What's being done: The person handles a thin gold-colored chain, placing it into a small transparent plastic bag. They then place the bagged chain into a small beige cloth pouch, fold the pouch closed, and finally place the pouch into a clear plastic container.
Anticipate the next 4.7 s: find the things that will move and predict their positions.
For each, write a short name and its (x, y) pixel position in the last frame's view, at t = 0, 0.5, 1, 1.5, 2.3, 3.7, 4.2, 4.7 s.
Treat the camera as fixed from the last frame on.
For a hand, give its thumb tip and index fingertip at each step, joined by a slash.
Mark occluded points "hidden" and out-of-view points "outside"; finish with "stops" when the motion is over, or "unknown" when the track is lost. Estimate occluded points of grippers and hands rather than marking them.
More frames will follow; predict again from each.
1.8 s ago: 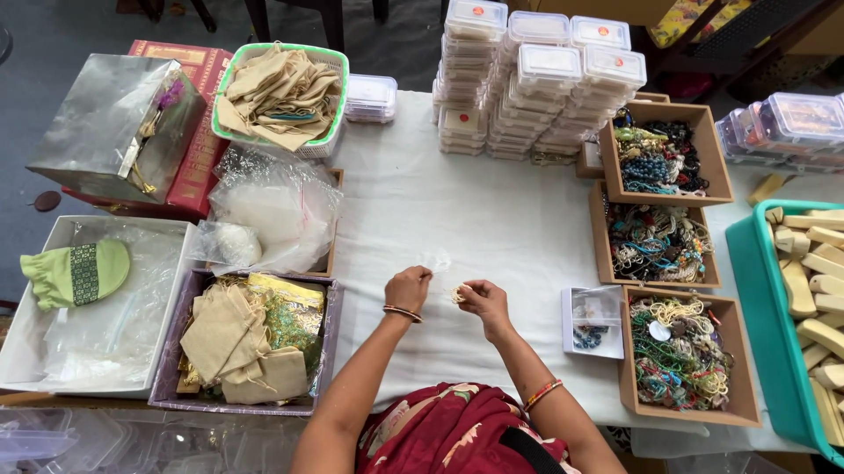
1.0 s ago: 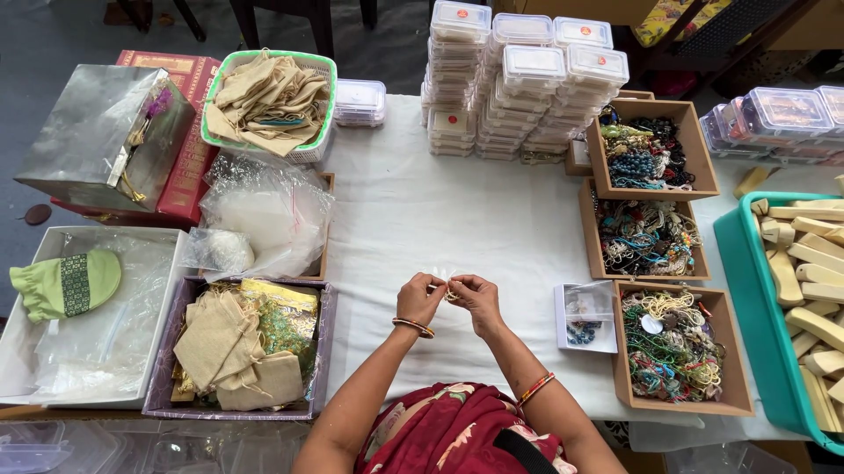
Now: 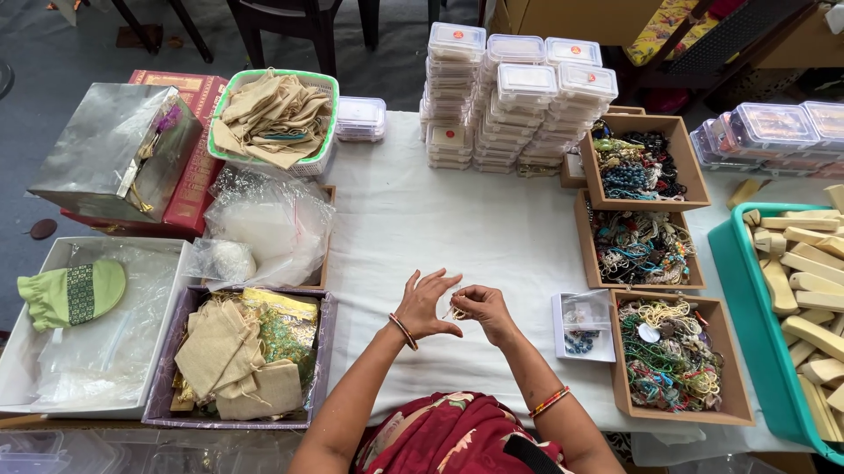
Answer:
thin gold chain: (458, 311) (447, 288) (425, 287) (426, 298) (432, 288) hidden hidden (477, 281)
small transparent plastic bag: (448, 311) (440, 299) (428, 285) (428, 299) (433, 291) (452, 278) (463, 282) (474, 286)
left hand: (463, 339)/(461, 278) (462, 311)/(448, 283) (447, 297)/(433, 256) (443, 329)/(418, 278) (434, 331)/(434, 310) (427, 314)/(414, 288) (469, 339)/(476, 282) unknown
right hand: (458, 297)/(457, 296) (446, 288)/(454, 280) (450, 294)/(460, 283) (451, 291)/(462, 269) (446, 273)/(434, 269) (460, 281)/(458, 278) (485, 277)/(485, 273) (473, 311)/(473, 297)

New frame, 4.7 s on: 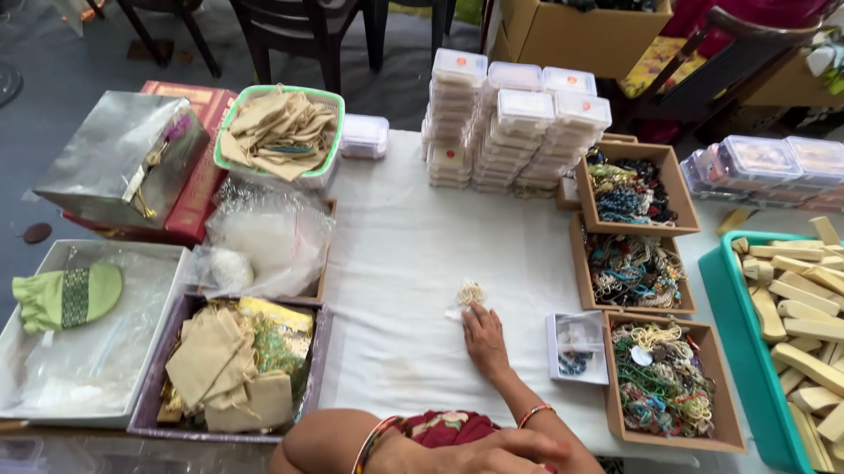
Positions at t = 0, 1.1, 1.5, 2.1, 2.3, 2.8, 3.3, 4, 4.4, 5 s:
thin gold chain: (470, 294) (470, 294) (470, 294) (471, 311) hidden hidden hidden hidden hidden hidden
small transparent plastic bag: (467, 299) (467, 299) (467, 299) (471, 315) (463, 306) hidden hidden hidden (413, 322) hidden
small beige cloth pouch: (200, 358) (193, 366) (204, 323) (391, 282) (390, 284) (391, 284) (397, 278) (398, 278) (410, 284) (423, 287)
right hand: (466, 326)/(466, 313) (461, 341)/(459, 324) (460, 341)/(457, 324) (467, 334)/(474, 329) (451, 326)/(455, 309) (418, 331)/(409, 312) (407, 332)/(411, 296) (419, 327)/(414, 309) (419, 312)/(414, 301) (412, 306)/(420, 302)

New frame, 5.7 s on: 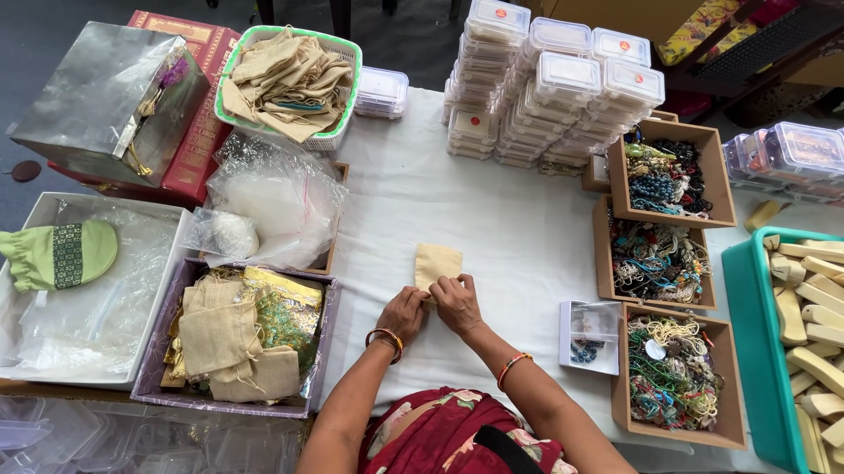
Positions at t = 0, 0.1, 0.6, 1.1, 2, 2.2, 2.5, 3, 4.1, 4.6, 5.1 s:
small beige cloth pouch: (438, 267) (442, 268) (437, 275) (449, 271) (469, 277) stops
left hand: (419, 305)/(424, 294) (419, 305)/(425, 294) (423, 305)/(424, 297) (441, 280)/(432, 265) (439, 301)/(441, 297) (436, 307)/(445, 300) (448, 307)/(446, 303) (454, 290)/(451, 282) (455, 304)/(443, 292) (444, 287)/(441, 285) (454, 291)/(444, 282)
right hand: (433, 292)/(436, 292) (434, 291)/(435, 291) (429, 296)/(441, 260) (467, 279)/(466, 272) (486, 311)/(490, 309) (489, 308)/(491, 305) (475, 301)/(467, 299) (476, 303)/(472, 290) (469, 310)/(471, 305) (472, 308)/(474, 304) (494, 300)/(502, 292)

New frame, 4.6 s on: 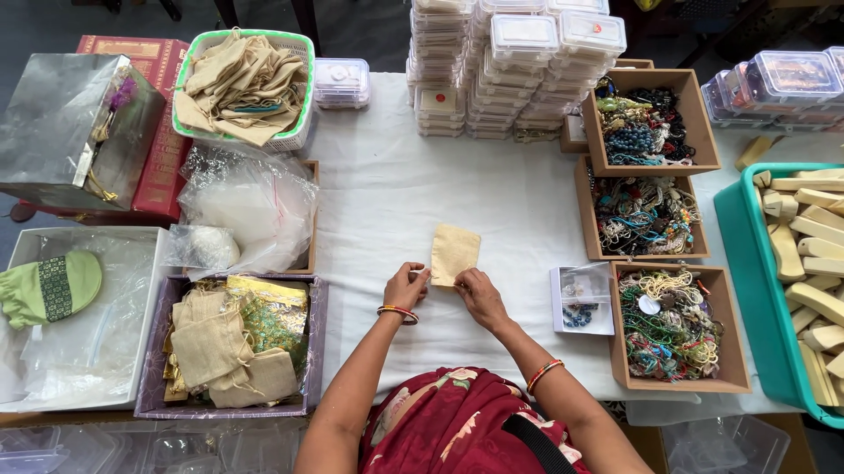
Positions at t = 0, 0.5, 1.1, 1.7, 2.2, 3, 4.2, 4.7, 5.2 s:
small beige cloth pouch: (454, 254) (454, 260) (455, 261) (456, 260) (454, 258) (453, 261) (454, 255) (449, 278) (453, 287)
left hand: (426, 270)/(423, 269) (436, 273)/(426, 266) (424, 277)/(424, 274) (439, 280)/(440, 260) (445, 292)/(444, 264) (446, 283)/(449, 265) (450, 285)/(444, 284) (449, 304)/(442, 302) (449, 277)/(443, 274)
right hand: (456, 288)/(457, 283) (476, 277)/(484, 268) (489, 268)/(495, 268) (474, 283)/(475, 270) (457, 287)/(460, 282) (460, 277)/(462, 267) (460, 291)/(455, 274) (458, 302)/(457, 296) (455, 279)/(456, 275)

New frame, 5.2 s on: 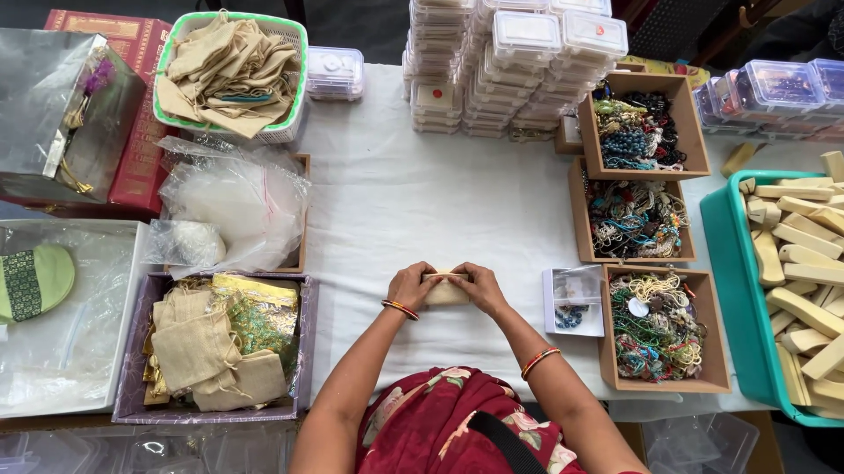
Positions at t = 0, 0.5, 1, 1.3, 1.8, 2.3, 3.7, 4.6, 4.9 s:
small beige cloth pouch: (446, 287) (446, 292) (451, 293) (451, 291) (450, 287) (444, 294) (431, 271) (428, 283) (431, 277)
left hand: (442, 276)/(435, 273) (443, 279)/(435, 267) (442, 291)/(438, 283) (435, 286)/(427, 282) (439, 287)/(425, 274) (442, 289)/(425, 277) (422, 281)/(410, 272) stops
right hand: (448, 278)/(448, 275) (447, 280)/(458, 273) (451, 268)/(454, 264) (432, 282)/(430, 257) (451, 237)/(475, 211) (427, 248)/(457, 219) (443, 290)/(441, 284) (420, 308)/(440, 263) (435, 306)/(436, 275)

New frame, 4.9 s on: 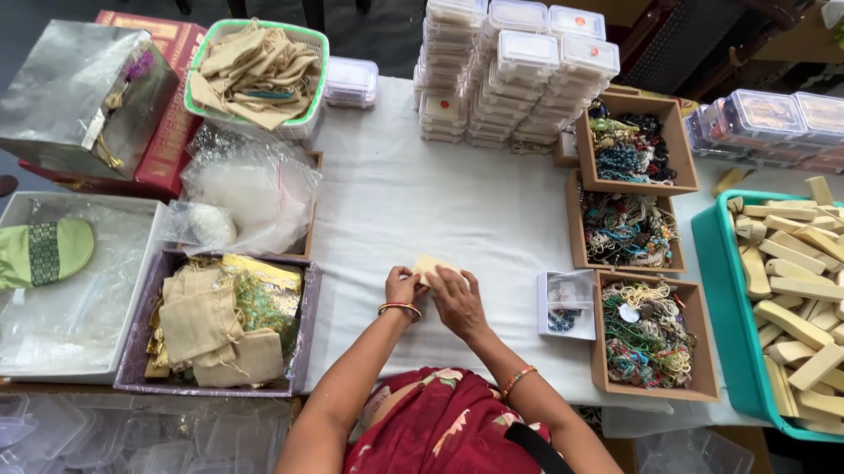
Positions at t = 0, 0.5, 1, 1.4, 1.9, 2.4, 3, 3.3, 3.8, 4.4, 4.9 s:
small beige cloth pouch: (433, 271) (429, 275) (434, 276) (430, 279) (437, 278) (428, 277) (453, 282) (454, 285) (455, 289) (457, 285) (446, 297)
left hand: (418, 273)/(410, 271) (421, 277)/(421, 268) (421, 280)/(428, 261) (416, 275)/(422, 266) (451, 302)/(444, 258) (441, 315)/(417, 245) (445, 285)/(446, 276) (440, 287)/(442, 279) (444, 297)/(444, 287) (449, 289)/(451, 280) (447, 290)/(449, 285)
right hand: (435, 298)/(438, 267) (433, 281)/(430, 259) (427, 287)/(449, 253) (440, 297)/(438, 274) (443, 276)/(438, 274) (436, 279)/(431, 275) (456, 260)/(454, 245) (425, 267)/(432, 245) (454, 244)/(479, 217) (451, 233)/(480, 209) (432, 264)/(451, 235)

